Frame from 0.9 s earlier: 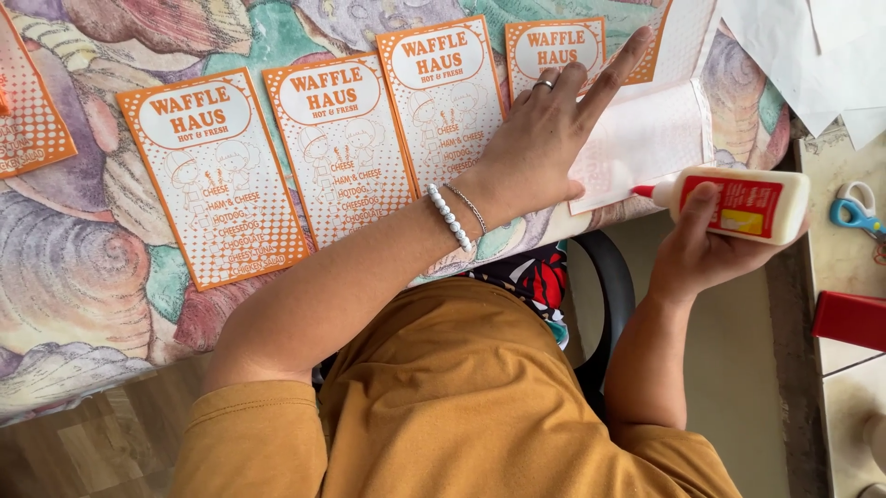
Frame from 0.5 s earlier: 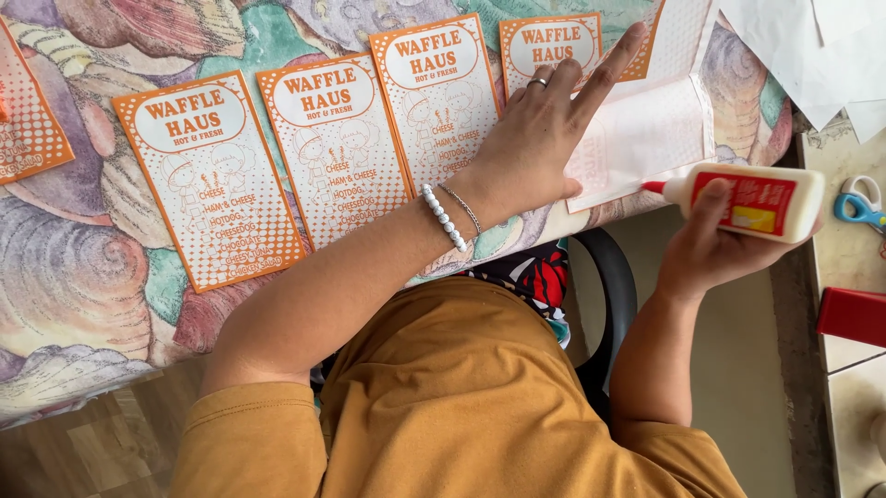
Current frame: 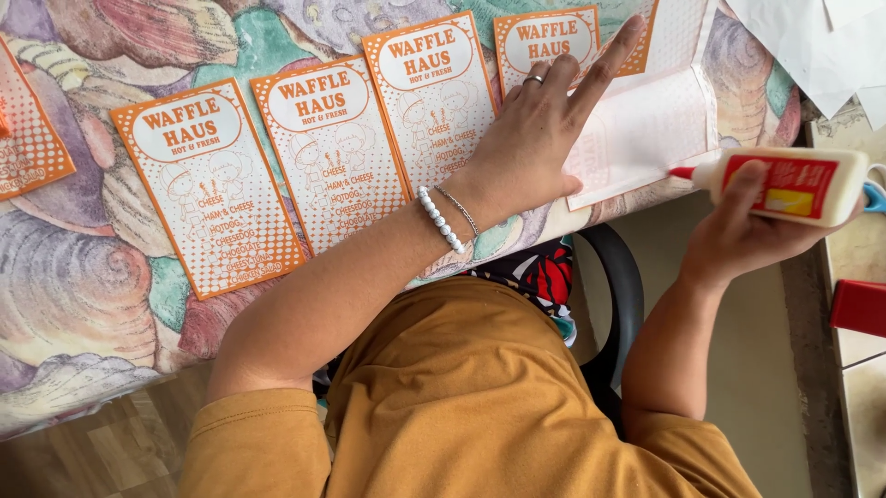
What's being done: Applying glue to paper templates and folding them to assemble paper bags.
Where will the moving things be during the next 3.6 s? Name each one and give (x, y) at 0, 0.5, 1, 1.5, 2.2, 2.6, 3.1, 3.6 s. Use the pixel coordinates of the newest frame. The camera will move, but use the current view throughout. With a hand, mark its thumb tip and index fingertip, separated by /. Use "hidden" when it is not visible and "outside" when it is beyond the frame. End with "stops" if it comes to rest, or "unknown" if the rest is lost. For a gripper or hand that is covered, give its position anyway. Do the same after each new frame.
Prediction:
white glue bottle with red label and nozzle: (781, 185) (771, 193) (788, 184) (823, 175) (751, 198) (705, 213) (664, 217) (721, 206)
right hand: (763, 167)/(858, 191) (752, 175)/(846, 202) (772, 167)/(859, 186) (809, 158)/outside (733, 181)/(813, 197) (684, 200)/(751, 207) (639, 208)/(702, 208) (702, 191)/(784, 204)

